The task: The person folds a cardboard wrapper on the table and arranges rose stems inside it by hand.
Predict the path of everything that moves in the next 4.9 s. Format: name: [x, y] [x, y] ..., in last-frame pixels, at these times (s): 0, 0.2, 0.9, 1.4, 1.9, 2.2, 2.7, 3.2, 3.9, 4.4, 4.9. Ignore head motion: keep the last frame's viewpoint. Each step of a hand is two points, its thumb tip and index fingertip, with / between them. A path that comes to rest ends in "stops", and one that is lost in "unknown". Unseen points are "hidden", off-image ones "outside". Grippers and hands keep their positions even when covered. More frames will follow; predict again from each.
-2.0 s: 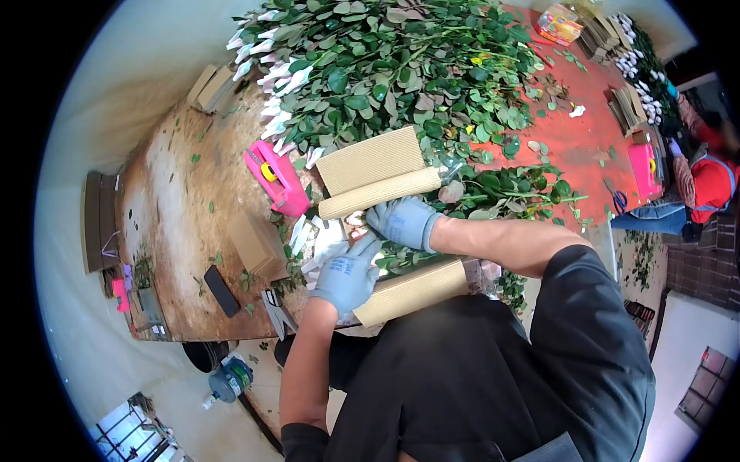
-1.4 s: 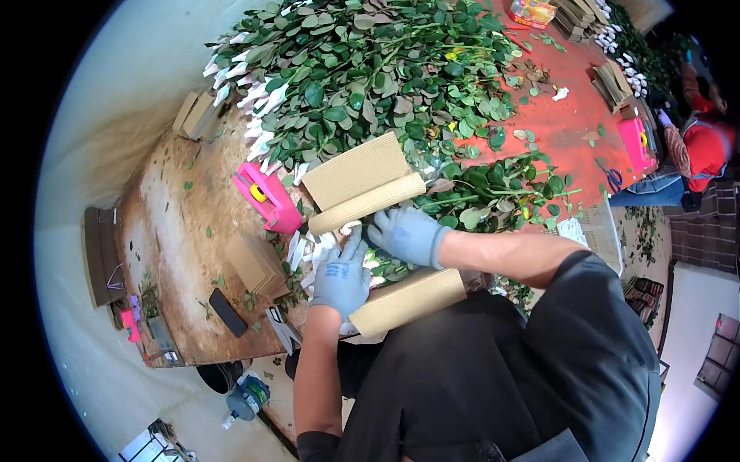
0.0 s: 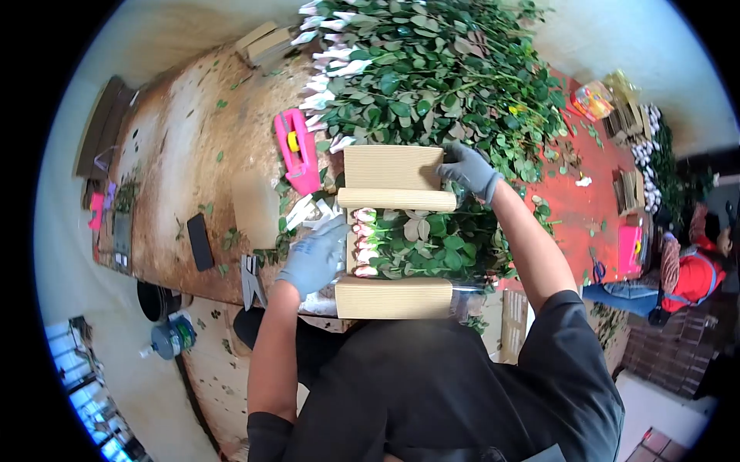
corrugated cardboard wrapper: [395, 233] [395, 234] [396, 271] [396, 262] [397, 263] [395, 266] [394, 263] [394, 263] [393, 262] [393, 264] [395, 237]
bunch of white bud sleeves: [321, 222] [321, 222] [321, 222] [320, 241] [325, 239] [325, 241] [227, 355] hidden hidden hidden hidden
small bunch of white bud sleeves: [301, 211] [301, 211] [301, 211] [301, 211] [301, 211] [301, 211] [301, 211] [301, 211] [308, 232] hidden hidden
left hand: [335, 248]/[346, 226] [319, 251]/[326, 234] [344, 285]/[359, 276] [314, 266]/[307, 227] [327, 256]/[325, 235] [323, 252]/[326, 238] [222, 350]/[209, 344] [276, 258]/[275, 239] [307, 236]/[303, 227] [240, 312]/[229, 302] [384, 293]/[379, 289]
right hand: [436, 169]/[435, 151] [434, 157]/[435, 148] [373, 246]/[381, 242] [367, 271]/[371, 249] [367, 269]/[372, 247] [368, 270]/[374, 250] [369, 270]/[373, 249] [370, 270]/[375, 249] [369, 270]/[373, 248] [370, 272]/[374, 251] [373, 259]/[373, 248]

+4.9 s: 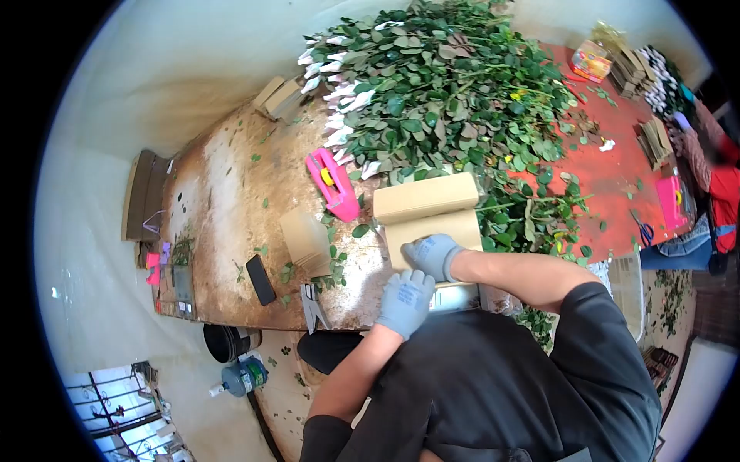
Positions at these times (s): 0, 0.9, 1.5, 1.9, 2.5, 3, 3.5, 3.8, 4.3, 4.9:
small cardboard divider: [304, 237] [296, 236] [291, 237] [278, 238] [405, 251] [415, 246] [413, 243] [409, 235] stops
leafy rose stem: hidden hidden hidden hidden hidden hidden [435, 161] [436, 153] [435, 143] [445, 148]
left hand: [431, 293]/[425, 290] [314, 243]/[279, 237] [316, 242]/[292, 237] [306, 243]/[267, 232] [404, 259]/[407, 257] [417, 270]/[410, 268] [420, 298]/[423, 284] stops
right hand: [416, 265]/[415, 256] [410, 273]/[413, 254] [414, 278]/[419, 252] [417, 274]/[419, 249] [423, 267]/[411, 250] [418, 245]/[429, 251] [415, 249]/[418, 239] [411, 143]/[406, 132] [422, 135]/[421, 132] [442, 155]/[439, 138]

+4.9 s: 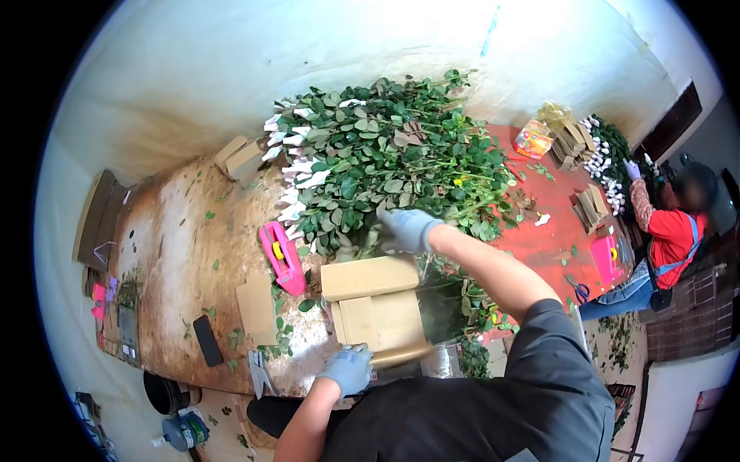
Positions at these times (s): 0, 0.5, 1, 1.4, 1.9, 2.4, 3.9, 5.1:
leafy rose stem: [391, 234] [418, 319] [409, 327] [409, 343] [410, 343] [413, 338] [405, 342] [405, 342]
leafy rose stem: hidden hidden hidden hidden hidden hidden [405, 315] [406, 334]
white bud sleeve: hidden [351, 331] [350, 334] [350, 351] [306, 342] [317, 313] stops
white bud sleeve: hidden hidden hidden hidden hidden hidden [348, 312] [312, 341]
left hand: [367, 368]/[367, 359] [369, 369]/[367, 359] [368, 370]/[369, 348] [342, 346]/[340, 341] [301, 353]/[295, 352] [364, 374]/[367, 351] [359, 367]/[368, 352] [303, 349]/[298, 345]
right hand: [388, 243]/[387, 226] [426, 325]/[419, 312] [366, 330]/[364, 322] [366, 345]/[359, 339] [370, 345]/[358, 339] [372, 349]/[366, 344] [403, 320]/[396, 308] [369, 335]/[356, 325]

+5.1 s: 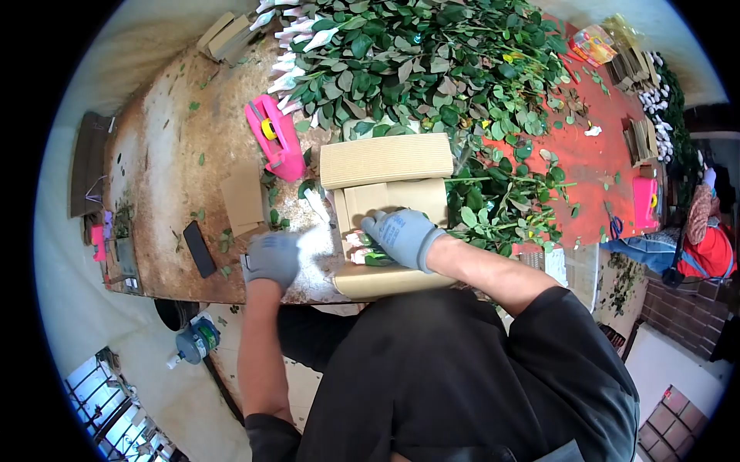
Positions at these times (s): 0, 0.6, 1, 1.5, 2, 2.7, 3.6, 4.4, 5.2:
leafy rose stem: hidden hidden [398, 40] [397, 52] [412, 75] [431, 204] [431, 217] [430, 218] [429, 224]
leafy rose stem: hidden hidden hidden hidden hidden hidden hidden [379, 77] [401, 64]
white bud sleeve: hidden hidden hidden hidden [254, 132] [346, 208] [358, 226] [316, 226] [316, 226]
left hand: [299, 253]/[292, 248] [367, 292]/[374, 259] [363, 286]/[376, 255] [362, 280]/[376, 261] [361, 283]/[375, 261] [363, 284]/[371, 258] [345, 235]/[341, 225] [372, 290]/[371, 245] [362, 283]/[371, 239]
right hand: [380, 237]/[365, 223] [376, 244]/[374, 237] [377, 240]/[372, 232] [369, 67]/[369, 61] [408, 80]/[398, 63] [450, 218]/[447, 203] [384, 225]/[367, 209] [386, 229]/[371, 215] [381, 70]/[381, 64]

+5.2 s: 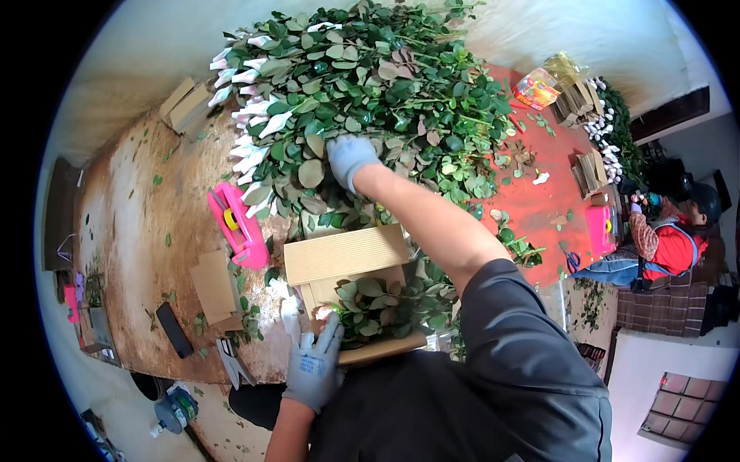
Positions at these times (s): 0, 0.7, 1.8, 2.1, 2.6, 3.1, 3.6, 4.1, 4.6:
leafy rose stem: [353, 148] [395, 269] [391, 287] [392, 286] [388, 286] [394, 298] stops
leafy rose stem: hidden hidden hidden hidden hidden hidden [364, 76] [351, 80] [350, 64]
white bud sleeve: hidden [274, 323] [305, 303] [315, 299] [282, 304] stops
left hand: [338, 366]/[341, 328] [348, 365]/[339, 330] [315, 326]/[305, 303] [308, 308]/[304, 302] [320, 341]/[326, 322] [328, 345]/[338, 318] [333, 347]/[336, 317] [331, 341]/[339, 316] [327, 339]/[337, 312]
right hand: [334, 157]/[334, 149] [417, 274]/[412, 260] [347, 299]/[341, 290] [350, 295]/[339, 284] [345, 301]/[336, 292] [323, 179]/[318, 167] [340, 176]/[342, 176] [330, 93]/[325, 83] [332, 63]/[330, 59]

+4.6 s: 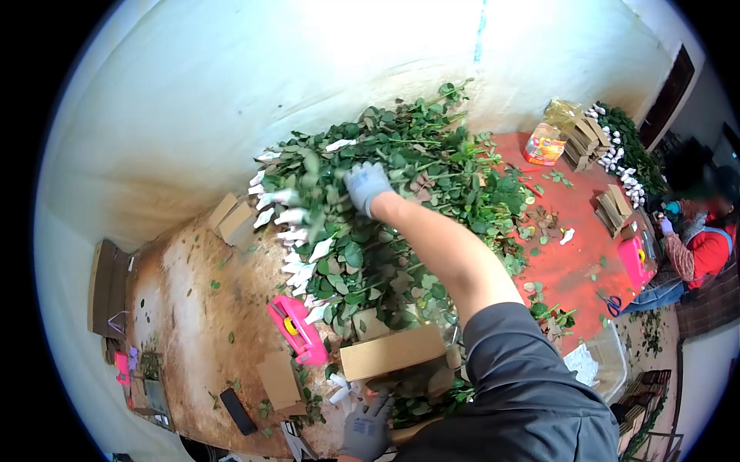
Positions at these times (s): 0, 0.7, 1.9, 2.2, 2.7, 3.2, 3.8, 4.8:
leafy rose stem: [370, 179] [400, 146] [439, 370] [439, 365] [445, 365] [438, 362] [437, 365] hidden
white bud sleeve: [277, 199] [256, 173] [377, 376] [368, 372] [363, 370] [348, 386] [342, 400] [342, 400]
left hand: [382, 420]/[389, 398] [384, 425]/[391, 405] [382, 423]/[387, 403] [382, 423]/[387, 405] [362, 389]/[360, 381] [334, 403]/[330, 398] [379, 443]/[360, 423] [399, 426]/[396, 410]
right hand: [354, 186]/[351, 181] [401, 157]/[393, 144] [408, 392]/[405, 384] [393, 386]/[393, 379] [396, 384]/[400, 378] [399, 380]/[396, 373] [406, 390]/[384, 371] [401, 373]/[394, 367]

